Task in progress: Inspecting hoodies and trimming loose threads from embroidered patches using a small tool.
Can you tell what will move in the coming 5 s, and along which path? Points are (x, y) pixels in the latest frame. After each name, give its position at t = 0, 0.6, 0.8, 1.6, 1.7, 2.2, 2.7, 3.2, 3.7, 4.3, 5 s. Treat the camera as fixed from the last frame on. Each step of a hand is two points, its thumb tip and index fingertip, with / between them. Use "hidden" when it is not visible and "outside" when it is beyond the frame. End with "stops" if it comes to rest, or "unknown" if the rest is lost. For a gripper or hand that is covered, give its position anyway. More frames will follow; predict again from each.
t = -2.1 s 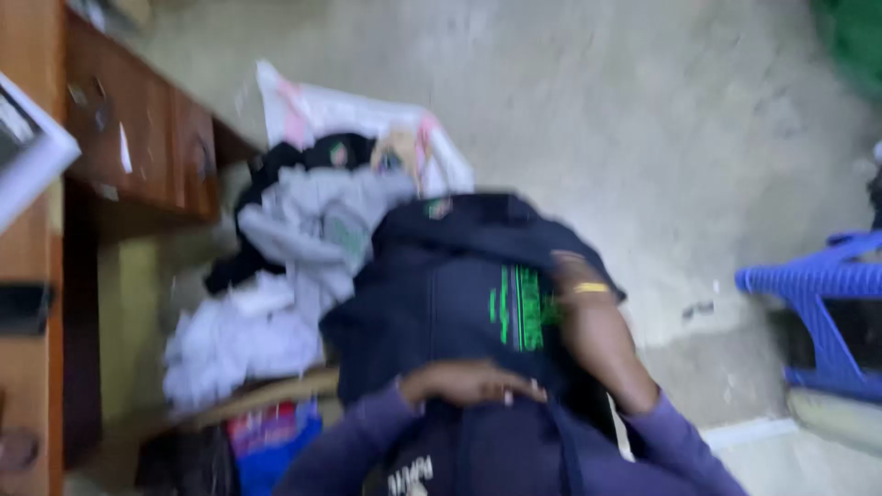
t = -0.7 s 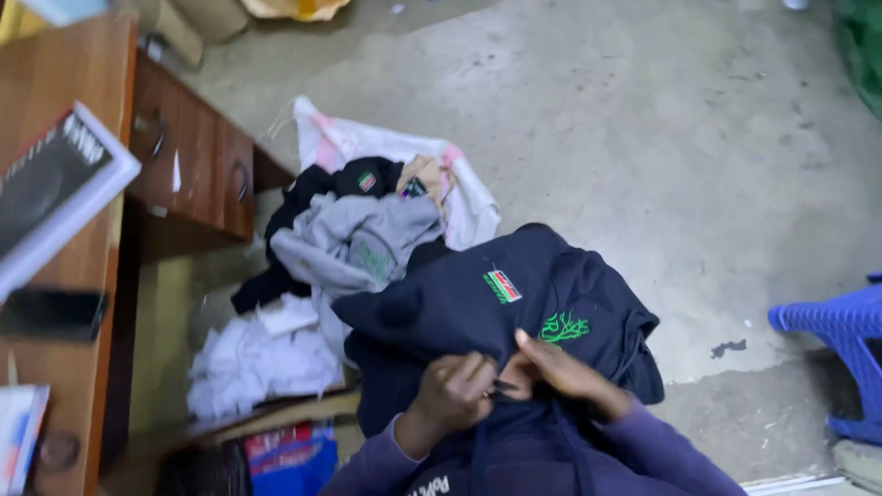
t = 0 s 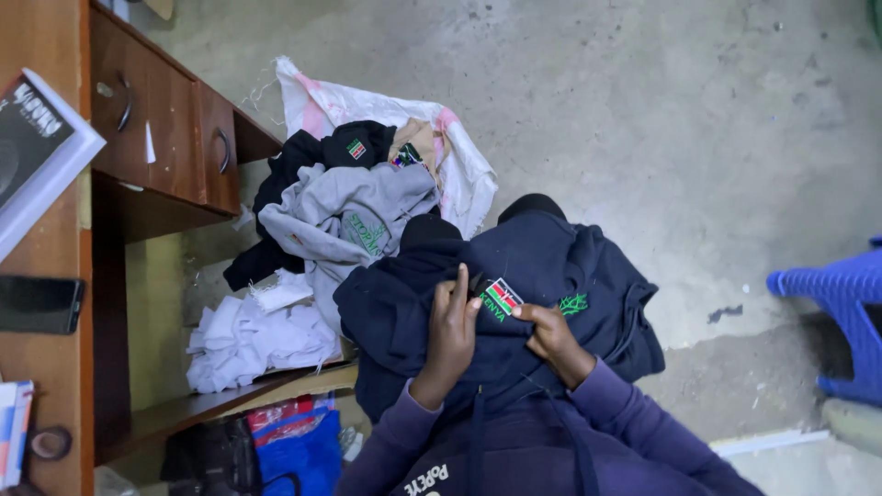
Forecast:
small dark thread snips: (473, 287) (485, 294) (486, 294) (487, 297) (487, 298) (491, 300) (488, 296) (485, 296) (488, 297) (499, 297) (497, 295)
left hand: (476, 301)/(462, 266) (488, 304)/(484, 278) (487, 303)/(485, 277) (488, 308)/(486, 282) (488, 308)/(486, 282) (493, 306)/(491, 281) (487, 304)/(490, 283) (485, 303)/(486, 281) (486, 305)/(487, 283) (499, 306)/(497, 284) (496, 304)/(500, 290)
right hand: (514, 313)/(513, 282) (512, 314)/(509, 284) (513, 315)/(509, 283) (512, 311)/(510, 280) (511, 310)/(510, 278) (511, 307)/(510, 279) (511, 307)/(508, 277) (510, 307)/(508, 277) (516, 292)/(513, 267) stops

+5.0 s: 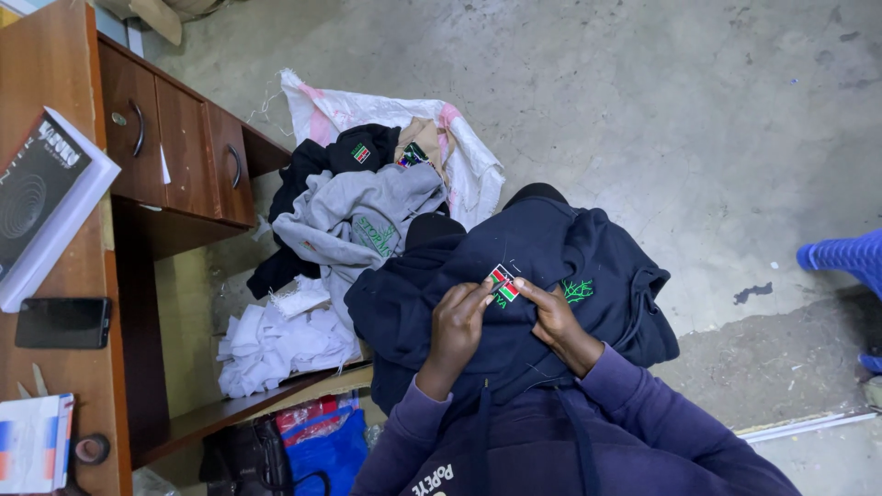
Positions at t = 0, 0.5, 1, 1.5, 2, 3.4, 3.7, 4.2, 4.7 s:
small dark thread snips: (492, 289) (493, 289) (492, 292) (463, 284) (495, 281) (491, 284) (494, 284) (491, 277) (481, 274)
left hand: (491, 298)/(495, 284) (496, 298)/(488, 278) (496, 300)/(488, 280) (480, 287)/(466, 262) (492, 285)/(499, 280) (497, 294)/(490, 267) (496, 292)/(496, 270) (494, 286)/(489, 261) (503, 269)/(499, 261)
right hand: (517, 282)/(517, 257) (515, 300)/(516, 270) (511, 297)/(512, 264) (513, 295)/(511, 264) (513, 296)/(515, 266) (520, 282)/(516, 260) (518, 282)/(514, 259) (517, 292)/(515, 268) (513, 291)/(509, 266)

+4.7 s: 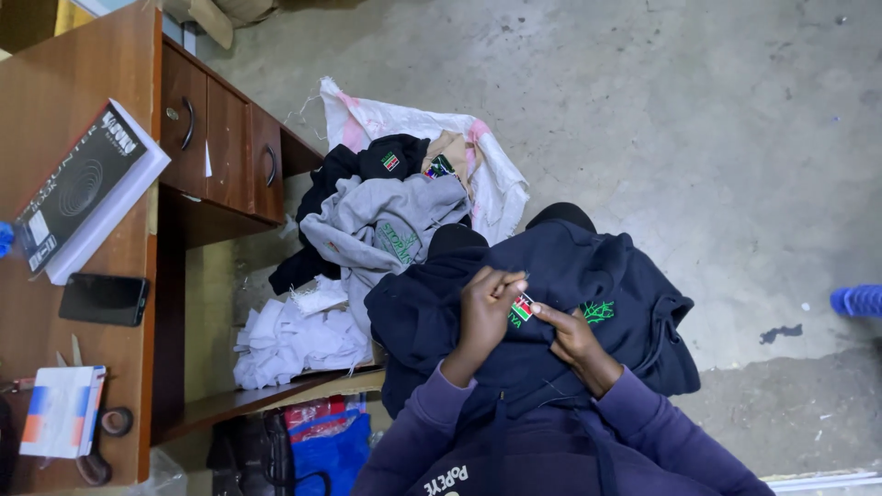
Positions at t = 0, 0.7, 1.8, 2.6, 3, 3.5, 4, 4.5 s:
small dark thread snips: (506, 287) (512, 283) (406, 252) (511, 311) stops
left hand: (528, 283)/(524, 275) (515, 280)/(518, 280) (406, 253)/(407, 244) (512, 323)/(508, 291) (515, 323)/(512, 295) stops

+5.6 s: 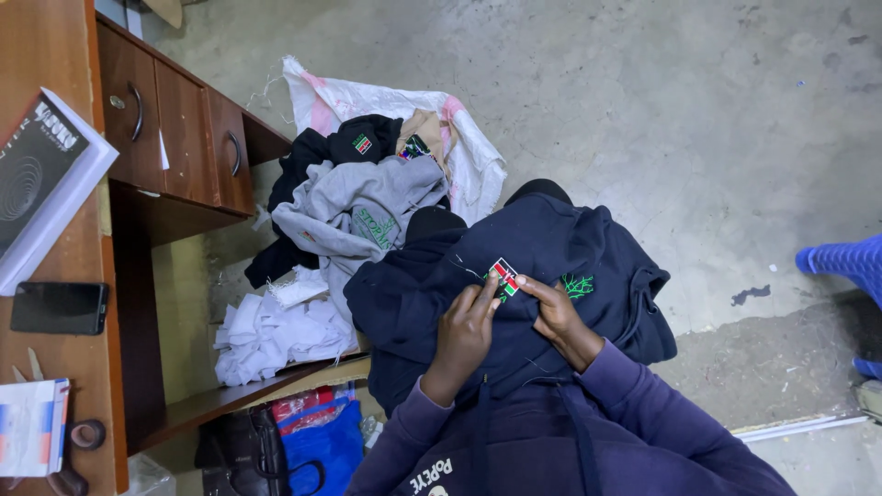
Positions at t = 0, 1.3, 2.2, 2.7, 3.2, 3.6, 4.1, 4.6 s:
small dark thread snips: (496, 291) (497, 288) (495, 310) (496, 310) (493, 309) (485, 305) stops
left hand: (498, 302)/(498, 275) (497, 296)/(497, 272) (496, 323)/(497, 298) (496, 322)/(498, 295) (492, 318)/(497, 295) (485, 315)/(485, 289) stops
right hand: (518, 284)/(516, 262) (519, 285)/(515, 264) (523, 276)/(524, 253) (523, 277)/(523, 254) (521, 279)/(523, 257) (518, 291)/(516, 265) (515, 302)/(509, 276) (522, 299)/(504, 287)

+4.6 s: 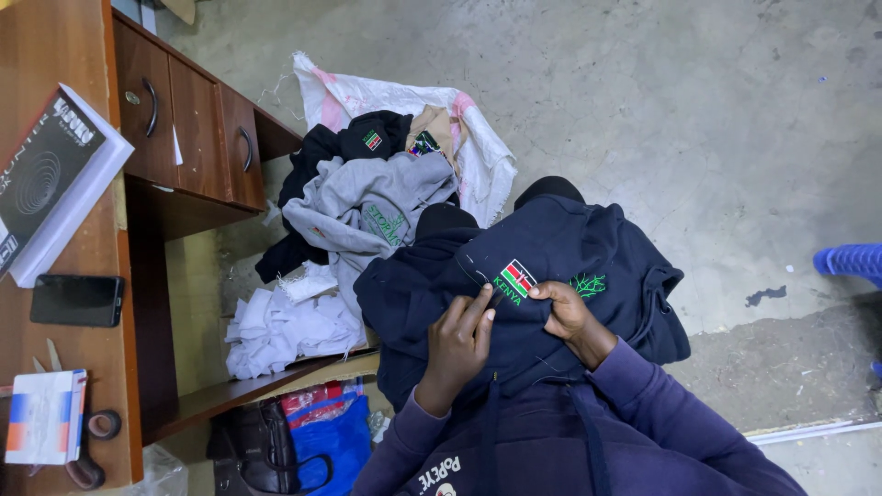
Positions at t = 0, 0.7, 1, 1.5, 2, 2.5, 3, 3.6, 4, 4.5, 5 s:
right hand: (533, 298)/(515, 285) (532, 299)/(516, 292) (533, 298)/(517, 289) (532, 302)/(514, 285) (529, 297)/(522, 268) (528, 300)/(520, 272) (525, 298)/(518, 272) (528, 292)/(524, 268) stops

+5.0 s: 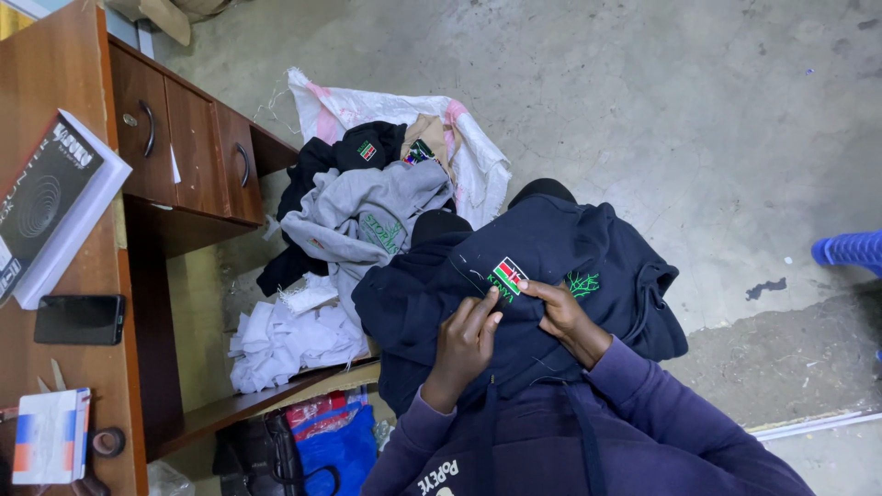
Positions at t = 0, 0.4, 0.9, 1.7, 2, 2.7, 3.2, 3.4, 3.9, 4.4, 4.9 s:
left hand: (499, 314)/(500, 290) (502, 313)/(502, 289) (497, 311)/(501, 292) (541, 360)/(556, 352) (403, 262)/(395, 252) (472, 292)/(471, 295) (459, 283)/(472, 259) (485, 293)/(500, 275) (441, 283)/(443, 260) (477, 280)/(483, 253) (529, 333)/(555, 328)
right hand: (523, 293)/(519, 269) (524, 296)/(520, 270) (523, 294)/(520, 267) (521, 285)/(510, 282) (529, 276)/(516, 272) (530, 278)/(519, 280) (532, 271)/(514, 268) (530, 273)/(515, 269) (512, 290)/(517, 259) (508, 311)/(515, 288) (609, 245)/(635, 252)

